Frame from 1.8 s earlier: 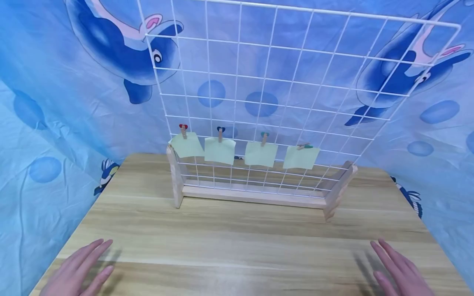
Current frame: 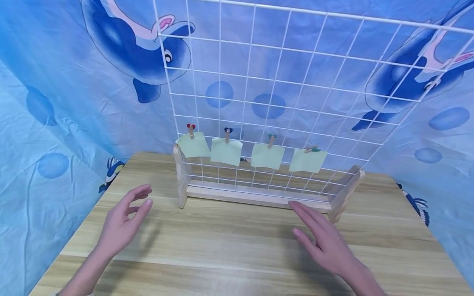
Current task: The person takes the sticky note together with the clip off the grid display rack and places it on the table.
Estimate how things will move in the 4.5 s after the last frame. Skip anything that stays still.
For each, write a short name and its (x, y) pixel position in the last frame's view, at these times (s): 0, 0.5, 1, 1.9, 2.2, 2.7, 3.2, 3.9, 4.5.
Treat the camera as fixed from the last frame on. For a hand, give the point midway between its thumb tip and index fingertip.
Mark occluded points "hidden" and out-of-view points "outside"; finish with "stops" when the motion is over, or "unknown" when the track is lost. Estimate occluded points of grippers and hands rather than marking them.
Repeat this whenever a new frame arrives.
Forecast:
left hand: (143, 195) (153, 175) (162, 157) (172, 142) (173, 141) (173, 143) stops
right hand: (290, 219) (267, 198) (230, 179) (183, 135) (180, 130) stops

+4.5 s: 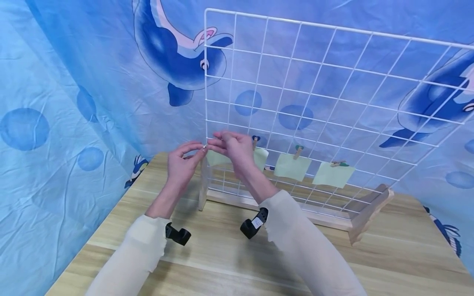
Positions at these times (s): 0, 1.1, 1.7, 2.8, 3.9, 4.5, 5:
pale green sticky note: (218, 158) (212, 182) (210, 187) (192, 194) (171, 201) (169, 207) (164, 213)
left hand: (199, 147) (191, 173) (189, 178) (172, 185) (149, 193) (148, 200) (144, 205)
right hand: (213, 132) (219, 138) (235, 146) (294, 173) (358, 210) (379, 227) (389, 242)

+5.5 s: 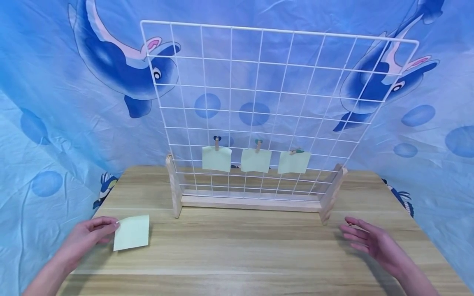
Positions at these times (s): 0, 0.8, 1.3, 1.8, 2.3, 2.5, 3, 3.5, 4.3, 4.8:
wooden clip with red heart: (350, 225) (353, 231) (348, 234) (343, 237) stops
left hand: (111, 227) (112, 230) (111, 228) (107, 227) (111, 226) (114, 225) (125, 223) (138, 222) (160, 221) (172, 214)
right hand: (351, 223) (354, 229) (354, 231) (352, 231) (350, 228) (344, 226) (325, 221) (308, 217) (278, 221) (262, 219)

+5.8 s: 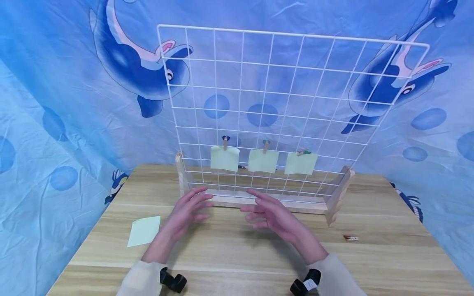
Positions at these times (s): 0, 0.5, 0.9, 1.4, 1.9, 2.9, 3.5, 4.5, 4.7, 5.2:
left hand: (201, 192) (203, 182) (204, 172) (205, 164) (207, 163) (212, 166) (209, 165) (210, 165) (210, 166) (207, 169)
right hand: (246, 196) (236, 179) (228, 160) (226, 147) (219, 145) stops

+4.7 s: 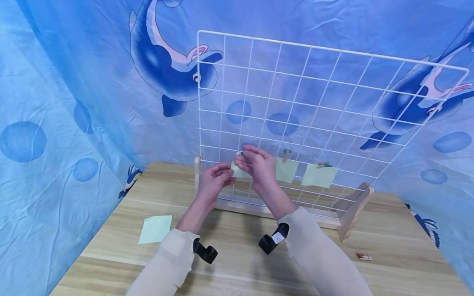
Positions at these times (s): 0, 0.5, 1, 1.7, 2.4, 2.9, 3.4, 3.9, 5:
pale green sticky note: (239, 170) (240, 173) (239, 183) (233, 203) (220, 212) (210, 221) (202, 229) (199, 233) (204, 237)
wooden clip with dark blue heart: (242, 155) (242, 153) (247, 160) (265, 176) (297, 196) (316, 222) (330, 243) (353, 266) (370, 281)
left hand: (228, 169) (226, 172) (221, 183) (210, 200) (197, 208) (187, 215) (178, 229) (173, 234) (167, 236)
right hand: (238, 150) (238, 149) (242, 152) (260, 165) (290, 190) (309, 218) (322, 240) (346, 264) (363, 293)

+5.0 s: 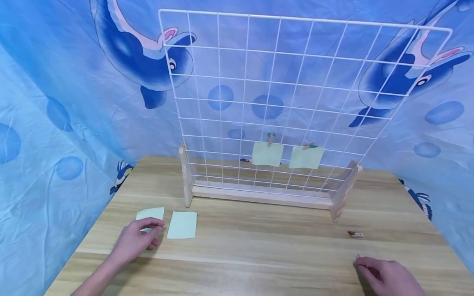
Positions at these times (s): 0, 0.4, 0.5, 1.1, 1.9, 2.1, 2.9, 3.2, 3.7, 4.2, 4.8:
wooden clip with dark blue heart: (358, 260) (364, 263) (365, 264) (370, 272) (370, 272) (370, 272) hidden hidden hidden hidden hidden
left hand: (157, 229) (160, 234) (160, 235) (160, 234) (175, 223) (183, 220) (216, 196) (229, 187) (241, 175) (246, 171) (249, 164)
right hand: (354, 272) (359, 274) (361, 273) (365, 259) (331, 223) (321, 216) (289, 186) (278, 171) (269, 150) (272, 139) (265, 135)

